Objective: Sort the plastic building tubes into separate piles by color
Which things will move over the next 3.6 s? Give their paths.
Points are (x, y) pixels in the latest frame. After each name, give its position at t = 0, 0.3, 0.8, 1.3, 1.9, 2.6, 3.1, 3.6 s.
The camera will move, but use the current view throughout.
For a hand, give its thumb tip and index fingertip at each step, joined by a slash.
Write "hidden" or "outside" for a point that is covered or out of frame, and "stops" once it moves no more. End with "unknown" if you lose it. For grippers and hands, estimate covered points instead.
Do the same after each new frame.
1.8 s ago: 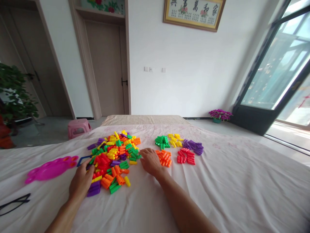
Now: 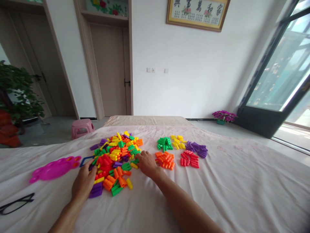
green building tube piece: (135, 161) (137, 160) (157, 143) hidden hidden hidden hidden hidden
green building tube piece: hidden hidden hidden hidden (137, 158) (159, 142) hidden hidden
right hand: (137, 164)/(136, 158) (142, 162)/(137, 158) (161, 147)/(158, 141) (147, 151)/(144, 149) (141, 158)/(140, 157) (158, 145)/(157, 146) (152, 150)/(151, 152) (155, 145)/(155, 147)

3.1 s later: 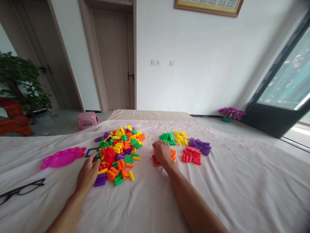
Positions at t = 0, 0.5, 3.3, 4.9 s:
bunch of yellow tubes: (181, 138) (181, 138) (178, 132) (182, 135)
right hand: (154, 145)/(153, 147) (158, 140)/(157, 142) (176, 134)/(176, 131) (161, 142)/(167, 132)

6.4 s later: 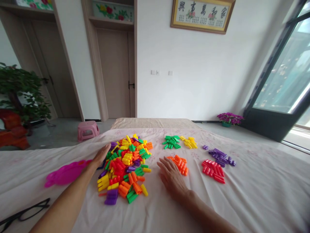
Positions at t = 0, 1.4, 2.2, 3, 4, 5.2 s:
heap of mixed-color tubes: (124, 168) (129, 179) stops
left hand: (110, 144)/(112, 142) (116, 154)/(119, 151) (108, 170)/(110, 166) stops
right hand: (162, 173)/(157, 163) (160, 174)/(157, 166) (159, 180)/(155, 168) (184, 160)/(180, 153) (163, 178)/(161, 175) (161, 179)/(157, 172)

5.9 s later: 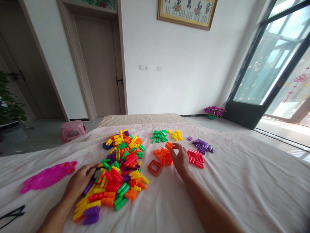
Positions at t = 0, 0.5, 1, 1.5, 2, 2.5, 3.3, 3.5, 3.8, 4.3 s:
red square plastic frame: (155, 168) (155, 168) (155, 168) (153, 168) (155, 166) (154, 163) (153, 171) (150, 181) (153, 191) (153, 191)
yellow double tube piece: (135, 174) (135, 174) (135, 174) (135, 174) (135, 174) (135, 174) (135, 174) (135, 174) (135, 174) (147, 158)
right hand: (172, 149)/(172, 144) (158, 160)/(157, 155) (154, 171)/(147, 163) (154, 168)/(150, 161) (158, 167)/(154, 156) (154, 161)/(153, 158) (153, 176)/(151, 166) (148, 191)/(146, 168) (143, 176)/(140, 167) (150, 160)/(149, 158)

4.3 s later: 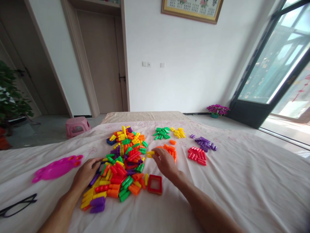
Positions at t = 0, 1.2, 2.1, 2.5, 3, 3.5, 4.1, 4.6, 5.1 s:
yellow building tube: (146, 179) (146, 179) (150, 179) (173, 141) hidden hidden hidden hidden hidden
green building tube piece: hidden hidden hidden (145, 144) (145, 144) (145, 144) (147, 142) (163, 131) hidden
right hand: (154, 156)/(152, 154) (177, 142)/(177, 139) (147, 175)/(145, 171) (174, 143)/(173, 139) (169, 146)/(165, 143) (149, 153)/(145, 150) (149, 144)/(149, 142) (162, 134)/(161, 132) (144, 151)/(145, 149)

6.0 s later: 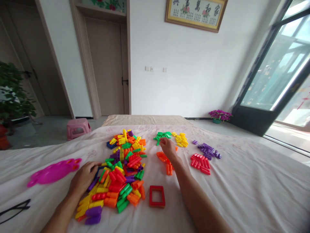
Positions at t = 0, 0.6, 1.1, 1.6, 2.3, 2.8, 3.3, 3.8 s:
green building tube piece: (143, 156) (145, 154) (167, 140) hidden hidden hidden hidden hidden
yellow building tube: hidden hidden (144, 165) (144, 165) (170, 142) hidden hidden hidden
right hand: (161, 144)/(160, 140) (148, 155)/(148, 153) (168, 144)/(167, 140) (147, 164)/(144, 161) (172, 143)/(173, 143) (173, 148)/(172, 147) (162, 153)/(160, 154) (142, 166)/(143, 165)

